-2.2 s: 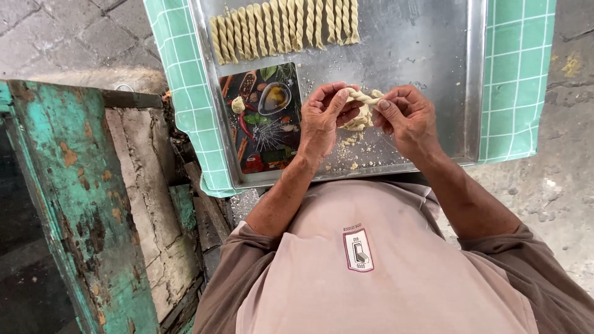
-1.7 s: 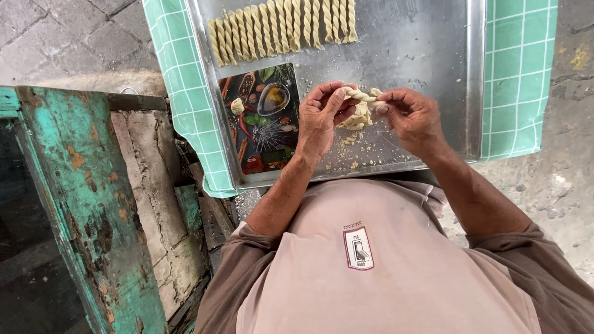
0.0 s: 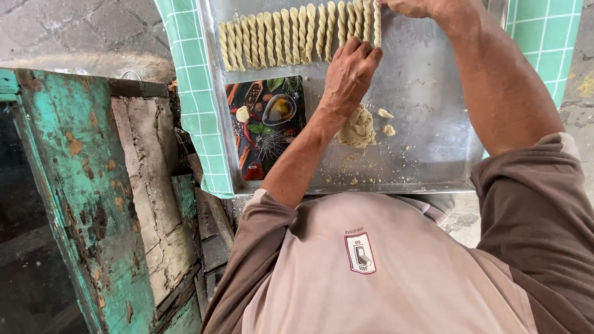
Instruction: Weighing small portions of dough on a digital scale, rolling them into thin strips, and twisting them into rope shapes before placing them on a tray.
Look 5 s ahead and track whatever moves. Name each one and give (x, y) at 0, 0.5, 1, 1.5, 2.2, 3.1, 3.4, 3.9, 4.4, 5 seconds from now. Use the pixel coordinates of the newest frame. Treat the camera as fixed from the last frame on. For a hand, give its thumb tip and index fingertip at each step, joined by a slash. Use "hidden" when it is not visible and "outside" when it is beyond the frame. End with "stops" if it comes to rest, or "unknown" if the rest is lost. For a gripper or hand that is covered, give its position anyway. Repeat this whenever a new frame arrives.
left hand: (368, 59)/(373, 55) (367, 59)/(372, 54) (375, 55)/(371, 52) (368, 63)/(375, 56) (365, 50)/(368, 39) (372, 17)/(384, 14) (376, 9)/outside (373, 7)/(376, 11) (376, 6)/(373, 7) (388, 11)/(377, 0)

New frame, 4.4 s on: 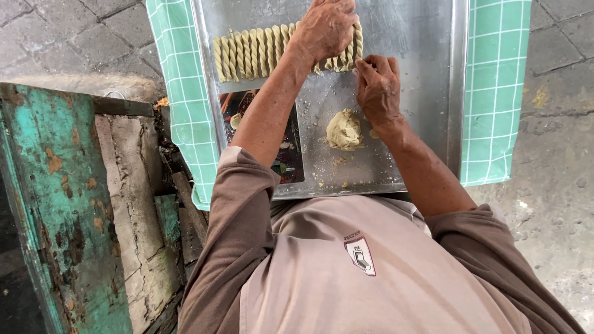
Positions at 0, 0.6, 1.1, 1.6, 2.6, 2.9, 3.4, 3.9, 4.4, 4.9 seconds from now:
large dough lump: (343, 130) (343, 130) (343, 130) (343, 130) (343, 130) (343, 130) (347, 123) (344, 120) stops
left hand: (350, 27)/(348, 27) (361, 32)/(351, 22) (340, 21)/(354, 15) (343, 24)/(353, 20) (335, 17)/(348, 8) (302, 34)/(318, 13) (350, 146)/(356, 125) (343, 138)/(347, 123) (342, 135)/(346, 116) (344, 135)/(346, 117)
right hand: (358, 66)/(358, 62) (361, 68)/(360, 66) (366, 74)/(357, 66) (355, 77)/(355, 69) (373, 86)/(371, 89) (370, 139)/(364, 118) (372, 118)/(369, 122) (351, 129)/(352, 125) (359, 126)/(355, 120) (365, 118)/(355, 118)

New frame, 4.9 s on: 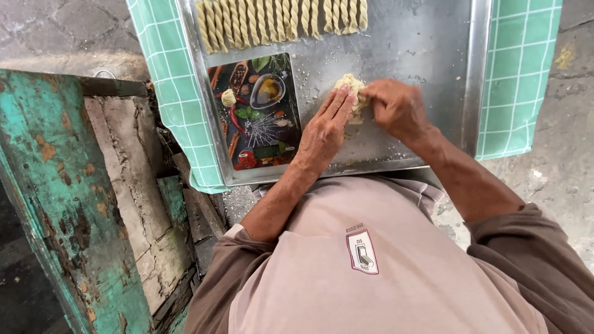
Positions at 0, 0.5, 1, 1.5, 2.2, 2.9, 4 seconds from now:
small dough portion: (363, 96) (373, 110) (375, 119) (372, 103) (364, 126) (369, 111) (359, 121)
left hand: (351, 115)/(353, 94) (369, 120)/(364, 97) (369, 131)/(368, 114) (366, 116)/(361, 92) (358, 121)/(357, 126) (364, 109)/(364, 110) (354, 127)/(354, 117)
right hand: (373, 94)/(363, 94) (372, 117)/(368, 101) (372, 122)/(378, 107) (383, 103)/(380, 92) (357, 137)/(364, 115) (365, 117)/(368, 108) (357, 118)/(369, 111)

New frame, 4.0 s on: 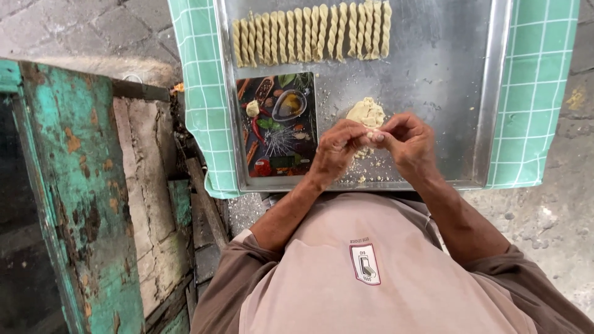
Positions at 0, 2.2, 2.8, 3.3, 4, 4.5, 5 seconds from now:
small dough portion: (375, 136) (285, 121) (309, 126) (352, 147) (282, 116) stops
left hand: (369, 141)/(370, 133) (275, 121)/(270, 108) (311, 129)/(306, 121) (351, 152)/(351, 145) (271, 118)/(258, 95) (248, 126)/(238, 96) (262, 118)/(258, 97)
right hand: (373, 133)/(384, 128) (479, 189)/(455, 177) (365, 128)/(360, 126) (349, 147)/(351, 140) (386, 113)/(382, 105) (404, 100)/(408, 89) (404, 98)/(407, 89)

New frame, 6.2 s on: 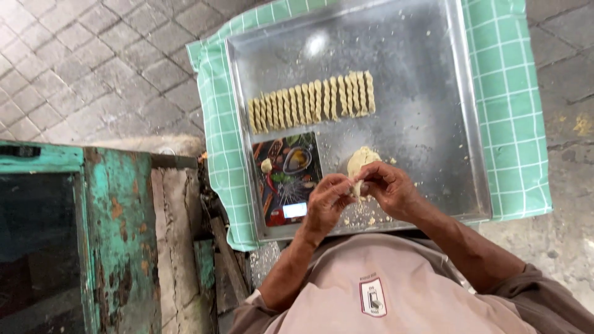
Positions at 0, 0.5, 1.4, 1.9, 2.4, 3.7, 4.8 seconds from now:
small dough portion: (358, 188) (362, 178) (364, 176) (364, 180) (368, 172) (372, 169) (378, 168)
left hand: (357, 196)/(353, 184) (362, 182)/(360, 176) (360, 173)/(358, 175) (360, 173)/(361, 181) (365, 177)/(363, 173) (368, 174)/(366, 172) (373, 175)/(370, 171)
right hand: (358, 185)/(358, 178) (365, 181)/(362, 172) (368, 174)/(366, 166) (364, 185)/(367, 175) (372, 171)/(374, 163) (376, 168)/(376, 163) (375, 172)/(378, 163)

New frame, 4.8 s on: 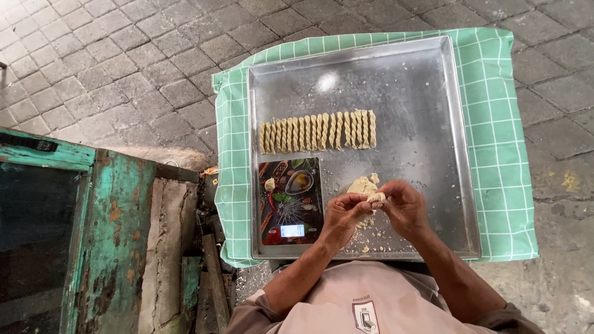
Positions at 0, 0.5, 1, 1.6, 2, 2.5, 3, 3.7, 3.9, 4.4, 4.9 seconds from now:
left hand: (371, 204)/(368, 200) (372, 200)/(370, 195) (372, 198)/(367, 196) (371, 196)/(368, 183) (365, 194)/(366, 201) (372, 208)/(371, 198) (375, 199)/(370, 195) (374, 194)/(374, 185) (371, 196)/(372, 194) (364, 197)/(369, 197) (374, 201)/(374, 201)

